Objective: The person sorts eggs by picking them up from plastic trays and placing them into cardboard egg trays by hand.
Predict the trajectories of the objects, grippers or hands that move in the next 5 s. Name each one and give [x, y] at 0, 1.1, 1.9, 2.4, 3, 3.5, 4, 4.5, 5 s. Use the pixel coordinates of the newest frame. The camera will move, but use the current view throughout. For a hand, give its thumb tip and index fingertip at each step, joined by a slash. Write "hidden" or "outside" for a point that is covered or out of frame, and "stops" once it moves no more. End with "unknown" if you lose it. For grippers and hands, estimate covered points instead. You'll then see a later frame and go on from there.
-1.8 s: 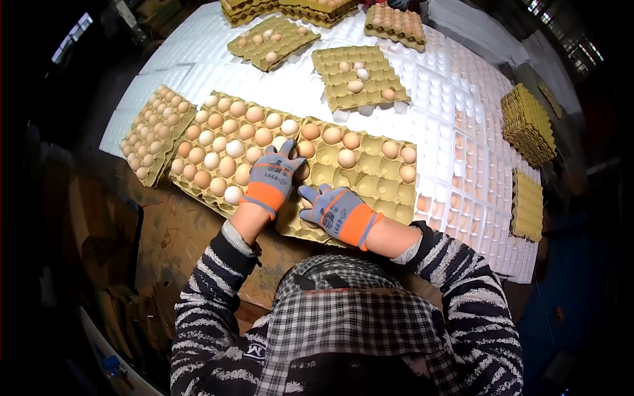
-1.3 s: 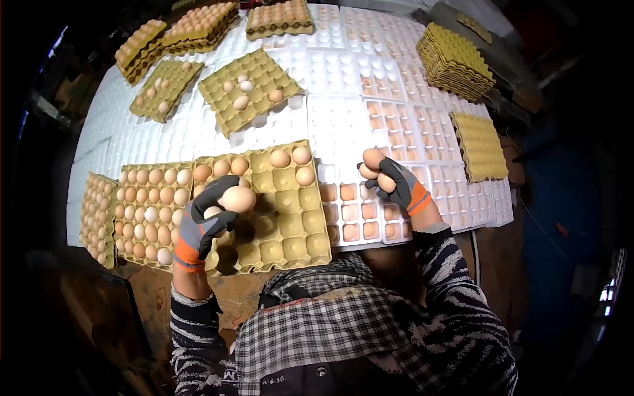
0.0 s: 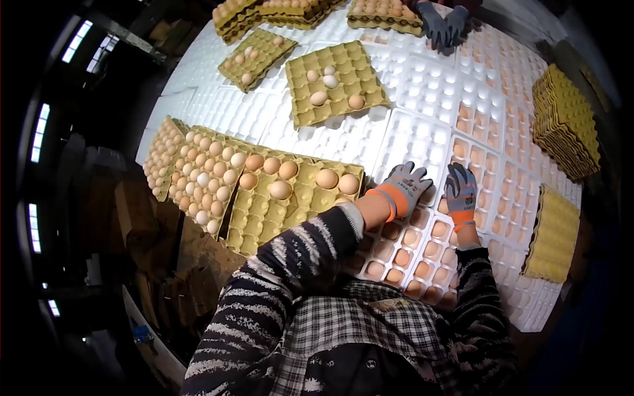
cardboard egg tray: [287, 203] [287, 203] [287, 203] [287, 203] [287, 203] [287, 203] [287, 203] [287, 203] [358, 202]
handful of eggs: hidden [243, 167] [324, 180] [384, 152] [392, 151] [398, 150] [398, 150] [398, 150] hidden
handful of eggs: hidden [294, 151] [360, 203] [393, 176] [407, 184] [407, 184] [407, 184] [407, 184] hidden
light brown egg: hidden hidden hidden hidden hidden [282, 188] [277, 187] [319, 111] [321, 111]
brown egg: hidden hidden hidden hidden hidden [348, 184] [439, 157] [425, 156] hidden
left hand: [411, 196]/[425, 181] [245, 176]/[246, 156] [316, 188]/[326, 166] [374, 164]/[386, 146] [423, 141]/[435, 129] [300, 136]/[310, 114] [270, 194]/[278, 174] [313, 112]/[316, 95] [226, 154]/[225, 132]
right hand: [450, 181]/[451, 166] [265, 158]/[275, 145] [350, 219]/[362, 194] [392, 183]/[400, 164] [430, 170]/[436, 152] [346, 200]/[347, 175] [436, 162]/[444, 147] [374, 232]/[363, 210] [408, 251]/[392, 241]

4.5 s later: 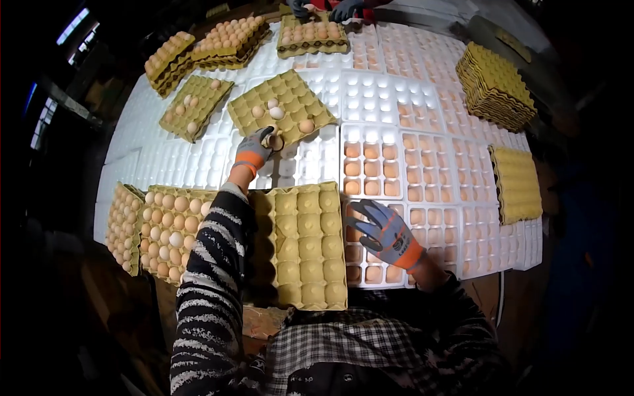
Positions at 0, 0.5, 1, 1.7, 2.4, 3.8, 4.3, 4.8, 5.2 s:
cardboard egg tray: [289, 246] [334, 208] [542, 177] [522, 180] stops
light brown egg: hidden hidden hidden [322, 295] [299, 148] [289, 135] stops
handful of eggs: hidden hidden hidden hidden hidden [245, 251] [271, 199] [328, 131] [353, 126]
handful of eggs: hidden hidden hidden hidden hidden [341, 247] [365, 204] [402, 146] [390, 128]
left hand: [270, 145]/[269, 128] [197, 205]/[190, 182] [240, 243]/[231, 222] [305, 310]/[307, 292] [295, 291]/[297, 270] [248, 261]/[248, 238] [274, 209]/[273, 185] [335, 134]/[332, 129] [351, 136]/[353, 121]
right hand: [366, 235]/[351, 217] [406, 236]/[391, 232] [526, 191]/[538, 176] [332, 310]/[322, 289] [297, 148]/[304, 142] [329, 258]/[326, 229] [375, 196]/[359, 188] [389, 155]/[392, 141] [393, 131]/[390, 124]

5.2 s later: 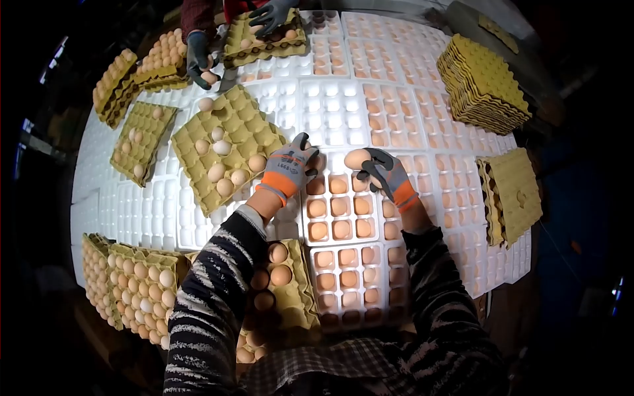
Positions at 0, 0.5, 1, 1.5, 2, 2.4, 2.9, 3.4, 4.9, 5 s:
handful of eggs: [313, 158] [350, 153] hidden hidden hidden hidden hidden hidden hidden hidden
handful of eggs: [361, 161] [384, 143] [369, 136] [321, 129] hidden hidden hidden hidden hidden hidden
brown egg: hidden hidden hidden hidden [281, 273] [273, 208] [261, 134] stops
handful of eggs: hidden hidden hidden hidden hidden hidden hidden [203, 361] [183, 330] [186, 323]
handful of eggs: hidden hidden hidden hidden hidden hidden hidden [245, 345] [258, 349] [256, 356]
left hand: [312, 172]/[313, 152] [349, 159]/[350, 141] [347, 131]/[345, 112] [294, 178]/[298, 169] [188, 312]/[187, 295] [227, 369]/[225, 355] [238, 371]/[234, 360] [215, 367]/[210, 353] [195, 344]/[181, 316] [197, 337]/[181, 307]
right hand: [364, 166]/[359, 154] [390, 131]/[376, 124] [370, 139]/[371, 127] [322, 135]/[326, 118] [270, 287]/[256, 268] [255, 228]/[251, 211] [240, 171]/[240, 154] [256, 355]/[245, 346] [260, 360]/[245, 336] [264, 366]/[244, 357]

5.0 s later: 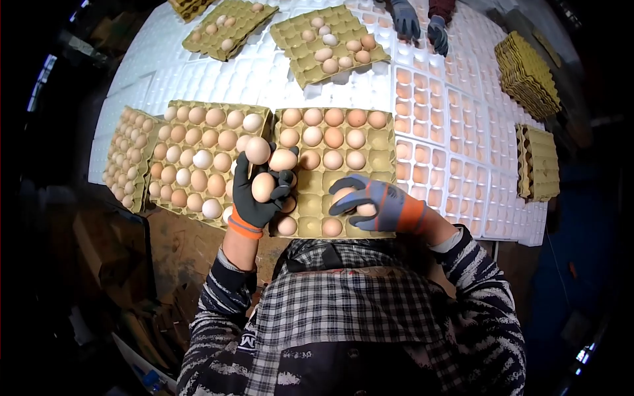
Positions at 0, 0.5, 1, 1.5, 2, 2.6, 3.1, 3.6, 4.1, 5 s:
cardboard tray with a few eggs: [327, 45] [327, 45] [327, 45] [327, 45] [327, 45] [316, 54] [320, 52] [383, 38] [451, 77] [454, 80]
light brown egg: [330, 65] [330, 65] [330, 65] [330, 65] [330, 65] [303, 88] [311, 84] [380, 71] [458, 101] [457, 103]
light brown egg: [346, 62] [346, 62] [346, 62] hidden hidden [317, 84] [326, 80] [397, 72] [469, 104] [468, 107]
brown egg: [368, 42] [368, 42] [368, 42] [368, 42] [368, 42] [346, 57] [355, 52] [432, 53] [454, 70] [485, 99]
handful of eggs: [267, 165] [333, 110] [411, 50] hidden hidden hidden hidden hidden hidden hidden
handful of eggs: [354, 202] [409, 149] [438, 65] hidden hidden hidden hidden hidden hidden hidden
brown egg: hidden hidden hidden hidden hidden [386, 35] [384, 29] [439, 42] [474, 56] hidden
left hand: [277, 183]/[266, 148] [345, 128]/[337, 97] [415, 56]/[409, 45] [395, 38]/[394, 33] [397, 40]/[404, 33] [288, 47]/[272, 44] [288, 48]/[286, 50] [353, 25]/[340, 19] [434, 63]/[424, 53] [285, 197]/[275, 178]
right hand: [358, 218]/[337, 205] [409, 160]/[389, 142] [437, 68]/[437, 62] [415, 47]/[409, 39] [427, 47]/[424, 39] [383, 38]/[387, 30] [382, 34]/[387, 30] [440, 44]/[439, 43] [469, 62]/[477, 55] [378, 186]/[396, 158]

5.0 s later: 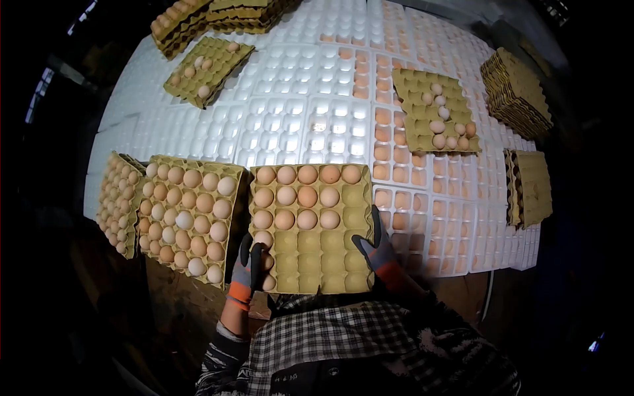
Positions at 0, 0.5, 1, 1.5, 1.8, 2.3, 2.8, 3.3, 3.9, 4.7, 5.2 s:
cardboard egg tray: [311, 228] [364, 236] [433, 228] stops
handful of eggs: hidden hidden hidden [382, 243] [397, 242] [406, 214] [304, 235] [278, 272] [303, 238] hidden hidden
handful of eggs: hidden hidden hidden [452, 216] [451, 220] [471, 200] [470, 211] [339, 259] [342, 256] hidden hidden
handful of eggs: hidden hidden hidden hidden hidden hidden hidden hidden hidden [417, 192] [424, 167]
handful of eggs: hidden hidden hidden hidden hidden hidden hidden hidden hidden [442, 202] [478, 186]
left hand: [264, 254]/[254, 236] [299, 262]/[298, 236] [393, 254]/[394, 220] [391, 257]/[398, 233] [399, 252]/[400, 229] [403, 233]/[412, 211] [299, 232]/[308, 220] [284, 279]/[280, 259] [307, 251]/[314, 231] [409, 197]/[424, 181] [417, 174]/[427, 157]
right hand: [355, 240]/[373, 210] [414, 255]/[433, 226] [465, 236]/[481, 219] [458, 220]/[458, 208] [449, 222]/[450, 206] [471, 204]/[467, 187] [465, 213]/[459, 195] [336, 269]/[335, 251] [338, 267]/[340, 249] [437, 209]/[442, 191] [467, 191]/[474, 170]

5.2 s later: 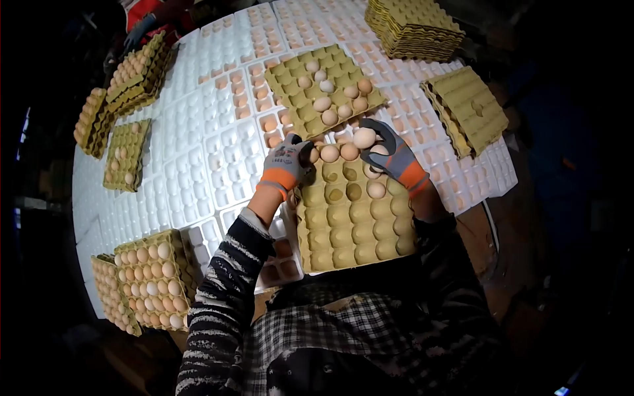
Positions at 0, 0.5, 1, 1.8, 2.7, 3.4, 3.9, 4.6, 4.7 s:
handful of eggs: [311, 154] [331, 152] [230, 238] hidden hidden hidden hidden hidden hidden
handful of eggs: [371, 145] [368, 145] [269, 227] hidden hidden hidden hidden hidden hidden
light brown egg: hidden hidden hidden hidden [353, 149] [249, 272] [231, 281] [212, 291] [212, 291]
handful of eggs: hidden hidden hidden hidden [399, 146] [343, 163] [220, 267] [217, 277] [217, 277]
left hand: [307, 165]/[309, 144] [325, 161]/[324, 142] [235, 245]/[224, 229] [249, 213]/[245, 194] [354, 150]/[363, 136] [247, 277]/[250, 255] [224, 308]/[213, 290] [219, 314]/[215, 298] [220, 309]/[219, 294]
right hand: [359, 156]/[359, 131] [365, 145]/[360, 136] [273, 232]/[272, 214] [267, 215]/[254, 202] [398, 152]/[397, 134] [338, 179]/[327, 159] [224, 271]/[215, 261] [241, 292]/[219, 271] [286, 285]/[266, 251]

